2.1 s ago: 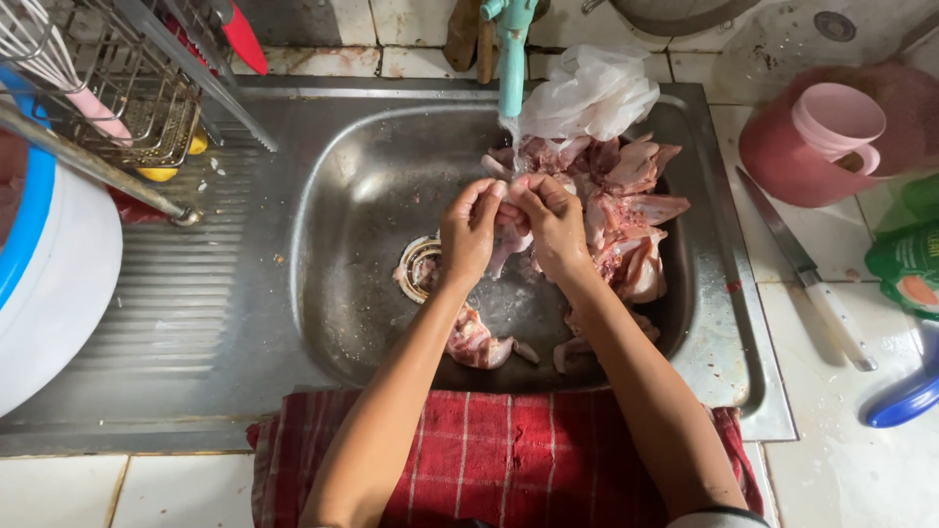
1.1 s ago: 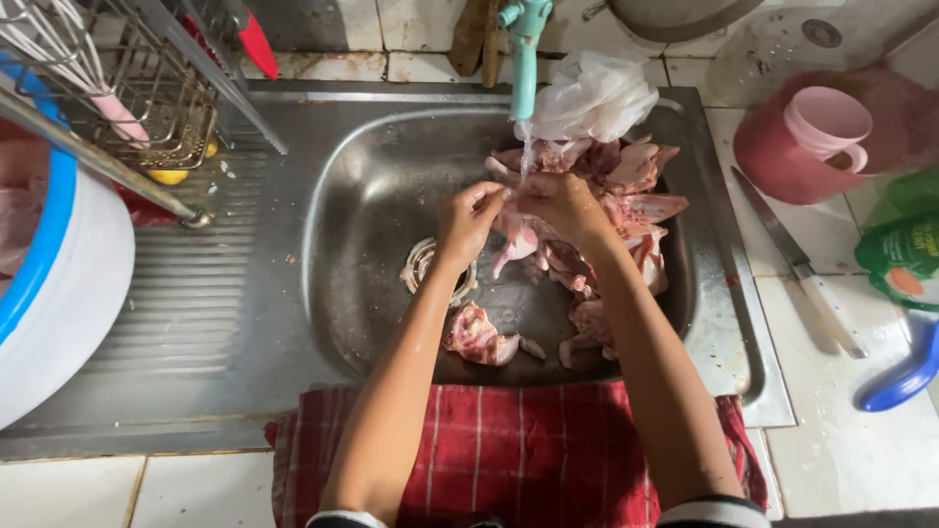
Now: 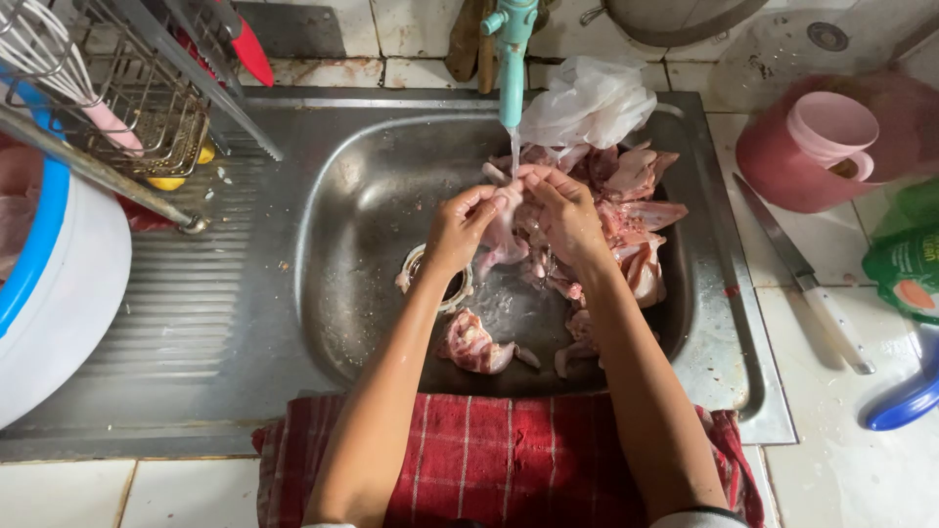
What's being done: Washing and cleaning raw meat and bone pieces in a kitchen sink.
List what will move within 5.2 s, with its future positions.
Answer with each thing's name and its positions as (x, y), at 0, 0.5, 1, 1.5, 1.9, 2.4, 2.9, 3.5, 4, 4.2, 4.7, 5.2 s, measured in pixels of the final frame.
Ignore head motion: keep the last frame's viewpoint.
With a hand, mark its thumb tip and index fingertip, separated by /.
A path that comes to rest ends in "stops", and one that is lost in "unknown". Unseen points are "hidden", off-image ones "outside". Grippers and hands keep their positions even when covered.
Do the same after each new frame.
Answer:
pale skin-on raw chicken piece: (505, 227) (509, 225) (523, 219) (527, 199) (517, 203) (524, 212) (523, 203) (284, 135) hidden hidden hidden hidden
raw chicken piece with wing: (477, 345) (477, 345) (477, 345) (477, 345) (477, 345) (477, 345) (477, 345) (477, 345) (472, 330) (468, 323) (502, 273) (493, 244)
left hand: (502, 203)/(505, 200) (510, 187)/(510, 185) (496, 140)/(501, 175) (473, 169)/(510, 173) (479, 166)/(496, 167) (511, 187)/(525, 191) (506, 180)/(522, 184) (253, 110)/(257, 120) (179, 149)/(162, 120) (449, 271)/(462, 256) (509, 264)/(502, 254) (504, 220)/(513, 222)
right hand: (533, 177)/(517, 179) (507, 227)/(504, 232) (547, 190)/(528, 192) (564, 173)/(539, 168) (551, 176)/(536, 181) (552, 182)/(528, 183) (549, 170)/(531, 183) (492, 296)/(484, 298) (498, 365)/(504, 350) (489, 343)/(492, 330) (512, 259)/(502, 250) (519, 199)/(511, 211)

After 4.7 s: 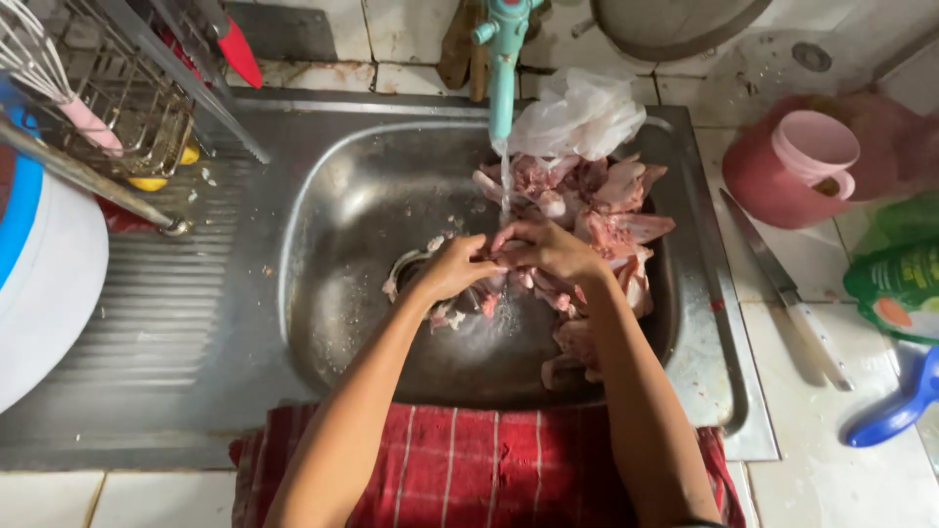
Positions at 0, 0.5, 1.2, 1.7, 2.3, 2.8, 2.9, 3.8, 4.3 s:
raw chicken piece with wing: (496, 279) (484, 249) (479, 230) (472, 231) (465, 220) (473, 231) (466, 227) (478, 226) (479, 224)
left hand: (502, 269)/(496, 259) (498, 226)/(507, 227) (458, 212)/(468, 233) (469, 208)/(463, 187) (456, 197)/(463, 181) (466, 200)/(469, 178) (459, 197)/(460, 175) (455, 196)/(498, 198) (489, 210)/(488, 188)
right hand: (506, 264)/(496, 255) (514, 205)/(506, 217) (554, 172)/(529, 161) (500, 204)/(501, 207) (497, 205)/(496, 199) (506, 197)/(504, 201) (519, 193)/(518, 202) (533, 187)/(483, 198) (496, 227)/(496, 181)

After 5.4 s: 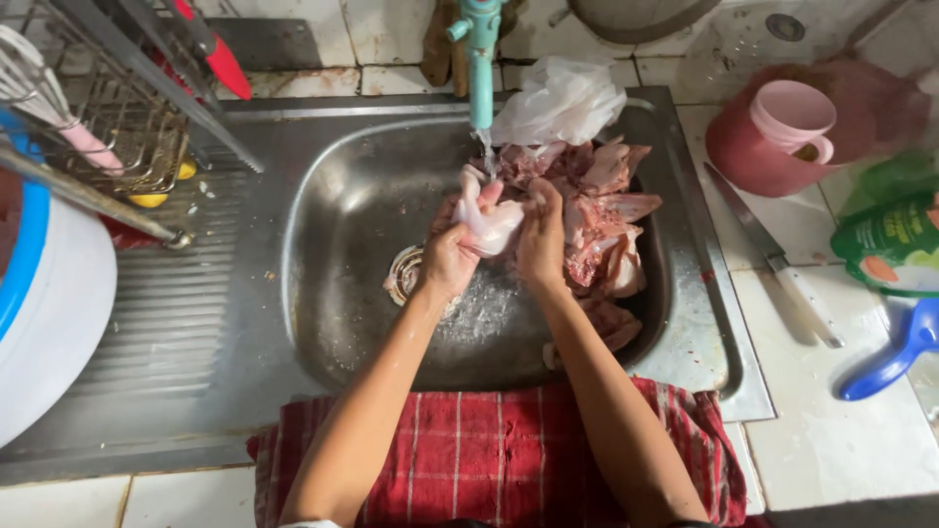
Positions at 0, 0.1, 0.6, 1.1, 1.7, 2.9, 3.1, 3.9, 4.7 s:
raw chicken piece with wing: (489, 219) (479, 218) (463, 213) (480, 229) (476, 245) (457, 233) (469, 240) (478, 253) (454, 248)
left hand: (470, 233)/(475, 197) (462, 234)/(468, 203) (456, 210)/(445, 220) (470, 207)/(480, 221) (481, 221)/(488, 219) (424, 202)/(433, 213) (424, 204)/(448, 218) (450, 204)/(461, 241) (429, 227)/(456, 229)
right hand: (537, 196)/(531, 191) (529, 207)/(540, 169) (488, 207)/(477, 209) (496, 199)/(488, 199) (492, 210)/(498, 211) (474, 203)/(489, 213) (486, 204)/(481, 202) (477, 234)/(480, 237) (447, 254)/(459, 226)

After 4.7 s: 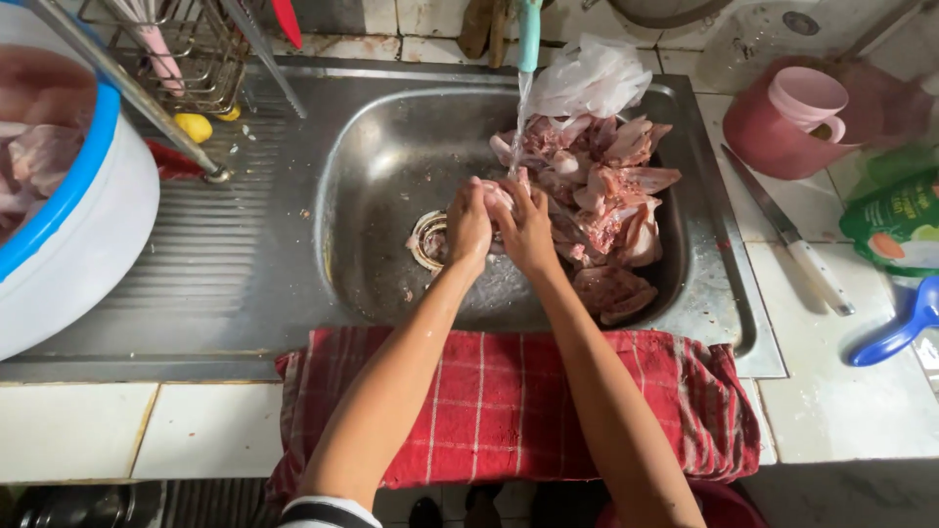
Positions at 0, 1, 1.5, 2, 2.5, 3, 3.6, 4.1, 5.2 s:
raw chicken piece with wing: (497, 201) (510, 218) (523, 233) (520, 224) (501, 204) (515, 212) (505, 194) (514, 202) (504, 164)
left hand: (476, 181)/(498, 188) (491, 179)/(508, 206) (507, 186)/(512, 202) (517, 184)/(518, 192) (484, 166)/(504, 187) (500, 166)/(510, 189) (479, 167)/(495, 184) (516, 199)/(508, 192) (483, 139)/(490, 161)
right hand: (494, 202)/(506, 178) (517, 202)/(514, 189) (526, 204)/(526, 204) (523, 207)/(524, 202) (565, 164)/(559, 145) (520, 195)/(518, 188) (524, 195)/(529, 172) (521, 188)/(522, 183) (522, 114)/(507, 134)

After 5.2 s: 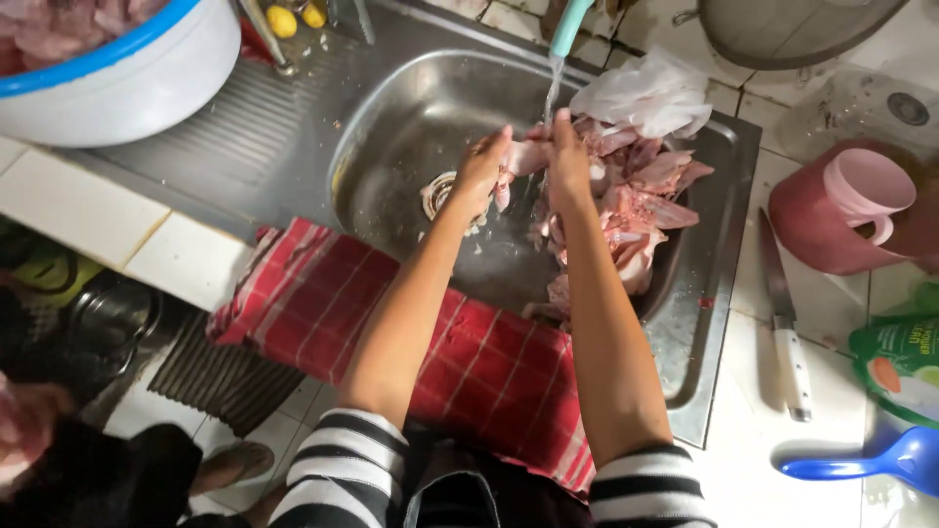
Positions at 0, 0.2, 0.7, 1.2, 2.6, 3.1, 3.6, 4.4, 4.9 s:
raw chicken piece with wing: (522, 160) (519, 160) (513, 154) (534, 191) (522, 178) (520, 165) (534, 175) (539, 178) (557, 184)
left hand: (509, 129)/(509, 152) (516, 130)/(515, 156) (497, 123)/(491, 156) (536, 191)/(532, 170) (520, 150)/(526, 144) (506, 125)/(509, 131) (515, 136)/(527, 140) (520, 155)/(525, 147) (524, 178)/(540, 155)
right hand: (556, 118)/(537, 133) (526, 126)/(529, 137) (551, 121)/(532, 129) (555, 133)/(540, 157) (554, 143)/(535, 145) (551, 146)/(532, 143) (581, 155)/(552, 157) (552, 138)/(546, 137) (577, 144)/(579, 146)

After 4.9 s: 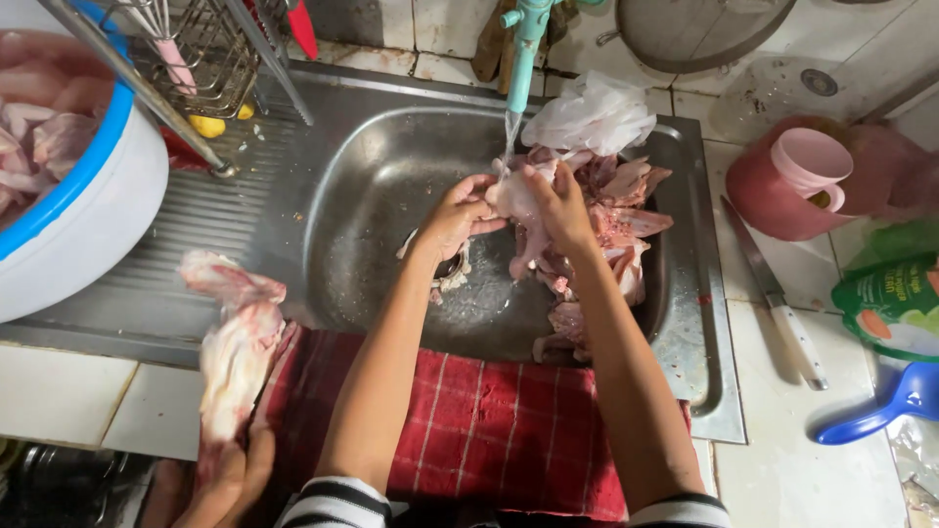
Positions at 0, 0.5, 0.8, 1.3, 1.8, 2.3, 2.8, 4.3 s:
raw chicken piece with wing: (522, 205) (579, 211) (613, 215) stops
long raw leg bone with knobby joint: (238, 352) (238, 352) (241, 375) (278, 330) (436, 171) (514, 196) (497, 202) (500, 208)
raw bone with wide flared end: hidden hidden hidden (196, 338) (196, 338) (196, 338) (219, 320) (206, 335)
left hand: (490, 208)/(497, 182) (498, 225)/(482, 255) (457, 263)/(449, 253) outside (531, 299)/(518, 292) (468, 250)/(463, 239) (196, 331)/(192, 312) (490, 199)/(491, 199)
right hand: (535, 165)/(535, 166) (537, 205)/(557, 182) (201, 380)/(142, 400) (264, 380)/(212, 361) (389, 175)/(411, 171) (481, 160)/(487, 182) (480, 167)/(474, 180) (484, 171)/(471, 166)

